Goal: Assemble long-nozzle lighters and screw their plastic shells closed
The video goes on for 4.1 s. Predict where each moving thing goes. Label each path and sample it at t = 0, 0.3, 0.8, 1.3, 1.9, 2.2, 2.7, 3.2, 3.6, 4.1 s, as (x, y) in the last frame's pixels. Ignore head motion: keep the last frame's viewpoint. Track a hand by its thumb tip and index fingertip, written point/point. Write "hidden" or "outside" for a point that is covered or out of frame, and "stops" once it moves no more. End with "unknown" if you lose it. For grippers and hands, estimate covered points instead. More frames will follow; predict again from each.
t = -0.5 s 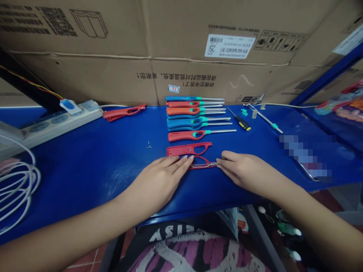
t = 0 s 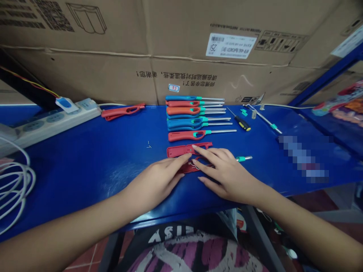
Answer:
metal nozzle tube with teal collar and wire: (239, 159) (238, 159) (247, 159) (247, 158) (247, 158) hidden hidden hidden hidden hidden
left hand: (182, 173)/(193, 156) (183, 174)/(194, 159) (179, 175)/(193, 163) (178, 173)/(195, 163) (175, 175)/(198, 169) (177, 175)/(197, 168) (175, 176)/(196, 170) (176, 175)/(196, 169) (177, 175)/(196, 169) (179, 175)/(195, 168)
right hand: (202, 178)/(192, 164) (200, 177)/(192, 164) (208, 170)/(200, 162) (211, 165)/(206, 167) (207, 169)/(211, 170) (205, 167)/(208, 168) (203, 166)/(206, 168) (201, 166)/(205, 168) (200, 166)/(203, 166) (203, 167)/(200, 169)

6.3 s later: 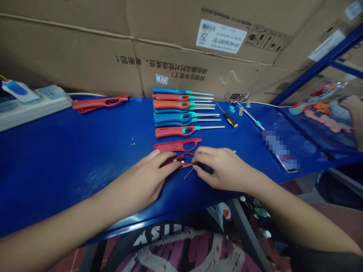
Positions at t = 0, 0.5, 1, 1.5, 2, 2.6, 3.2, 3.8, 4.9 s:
red lighter shell half (lower housing): (181, 159) (183, 159) (184, 160) (183, 162) (185, 161) (183, 161) (184, 163) (183, 163) (177, 165)
teal plastic trigger: (232, 109) (232, 109) (232, 109) (232, 109) (232, 109) (236, 108) (229, 129) (229, 135) (211, 134)
left hand: (165, 173)/(185, 165) (165, 170)/(186, 164) (167, 170)/(181, 166) (169, 171)/(181, 168) (171, 170)/(180, 166) (170, 171)/(181, 167) (169, 173)/(181, 167) (170, 174)/(180, 166) (170, 172)/(177, 163)
right hand: (196, 166)/(193, 167) (216, 129)/(212, 130) (240, 113)/(238, 107) (233, 113)/(232, 113) (233, 109)/(231, 109) (234, 109)/(233, 107) (220, 129)/(226, 126) (221, 132)/(227, 134) (212, 143)/(215, 141)

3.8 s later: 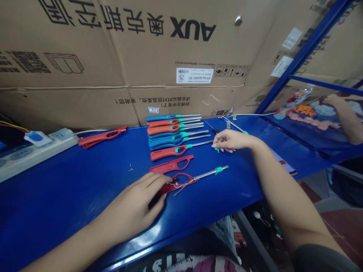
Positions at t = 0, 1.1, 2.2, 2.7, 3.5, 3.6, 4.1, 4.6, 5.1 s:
red lighter shell half (lower housing): (176, 182) (172, 185) (167, 190) (167, 190) (171, 184) (171, 184) (172, 183) stops
metal nozzle tube with teal collar and wire: (210, 173) (210, 173) hidden hidden (196, 175) (198, 174) (193, 178) (193, 177) (194, 175)
teal plastic trigger: (217, 149) (199, 151) (174, 183) (174, 185) (176, 183) (176, 183) (176, 182) (178, 183) (175, 181)
right hand: (210, 148)/(217, 148) (202, 159)/(206, 156) (184, 184)/(183, 188) (185, 185)/(186, 188) (195, 180)/(188, 182) (197, 178)/(192, 179) (195, 176)/(196, 178) (193, 184)/(187, 185) (187, 185)/(190, 185)

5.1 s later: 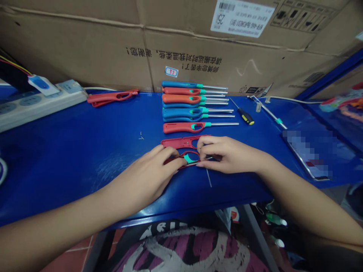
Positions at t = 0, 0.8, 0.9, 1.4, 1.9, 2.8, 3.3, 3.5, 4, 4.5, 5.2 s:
red lighter shell half (lower housing): (184, 157) (183, 157) (183, 157) (182, 158) (182, 161) (186, 160) (179, 163) stops
metal nozzle tube with teal collar and wire: (212, 157) hidden hidden hidden hidden (229, 157) (229, 157) (229, 157) (229, 157) (229, 157) hidden
small silvery piezo igniter: (259, 107) (259, 107) (259, 107) (259, 107) (259, 107) (261, 104) (218, 122) (180, 137) (177, 156) (179, 149) (178, 149)
left hand: (175, 171)/(187, 165) (175, 171)/(190, 166) (174, 171)/(190, 166) (175, 172)/(188, 168) (175, 173)/(188, 169) (177, 168)/(189, 166) (183, 159)/(188, 145) (182, 152)/(184, 141) (177, 153)/(184, 151) (179, 156)/(185, 149) (180, 155)/(179, 150)
right hand: (202, 166)/(205, 166) (200, 161)/(202, 163) (200, 161)/(200, 164) (200, 161)/(198, 165) (200, 162)/(200, 163) (258, 107)/(256, 105) unknown

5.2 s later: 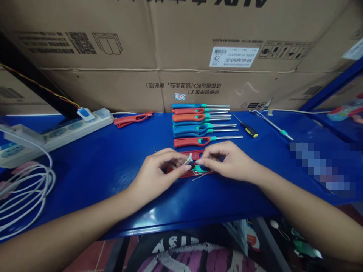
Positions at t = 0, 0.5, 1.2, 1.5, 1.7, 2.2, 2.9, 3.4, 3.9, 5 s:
small silvery piezo igniter: (188, 160) (186, 157) (188, 164) (187, 166) (189, 166) (190, 167) (191, 166) (190, 167) (182, 170) (184, 175)
left hand: (190, 166)/(189, 162) (191, 165)/(186, 161) (190, 171)/(186, 166) (191, 172)/(188, 167) (191, 173)/(190, 168) (191, 172)/(191, 168) (192, 172)/(192, 167) (191, 173)/(192, 169) (188, 176)/(190, 170) (185, 178)/(188, 177)
right hand: (196, 164)/(204, 168) (202, 178)/(201, 179) (194, 164)/(195, 164) (196, 164)/(195, 165) (197, 164)/(195, 165) (197, 166)/(195, 166) (195, 165)/(195, 166) (194, 166)/(196, 166) (195, 163)/(194, 163) (189, 170)/(191, 169)

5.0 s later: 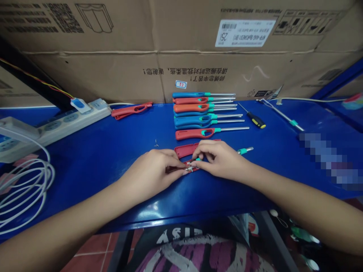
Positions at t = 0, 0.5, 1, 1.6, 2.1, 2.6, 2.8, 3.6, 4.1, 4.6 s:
red lighter shell half (lower housing): (188, 168) (188, 167) (188, 166) (188, 166) (188, 166) (196, 163) (197, 162) (199, 161) (197, 162) (195, 163)
left hand: (188, 171)/(191, 171) (188, 171)/(190, 172) (184, 173)/(190, 171) (184, 172)/(189, 170) (186, 173)/(188, 164) (193, 172)/(199, 169) (193, 171)/(199, 168) (192, 171)/(202, 167) (192, 173)/(199, 168) (192, 172)/(202, 170)
right hand: (193, 164)/(194, 162) (197, 163)/(195, 162) (207, 169)/(204, 166) (208, 166)/(205, 166) (210, 165)/(206, 167) (215, 163)/(214, 166) (215, 164)/(215, 166) (214, 163)/(213, 168) (213, 163)/(212, 168) (211, 164)/(211, 168)

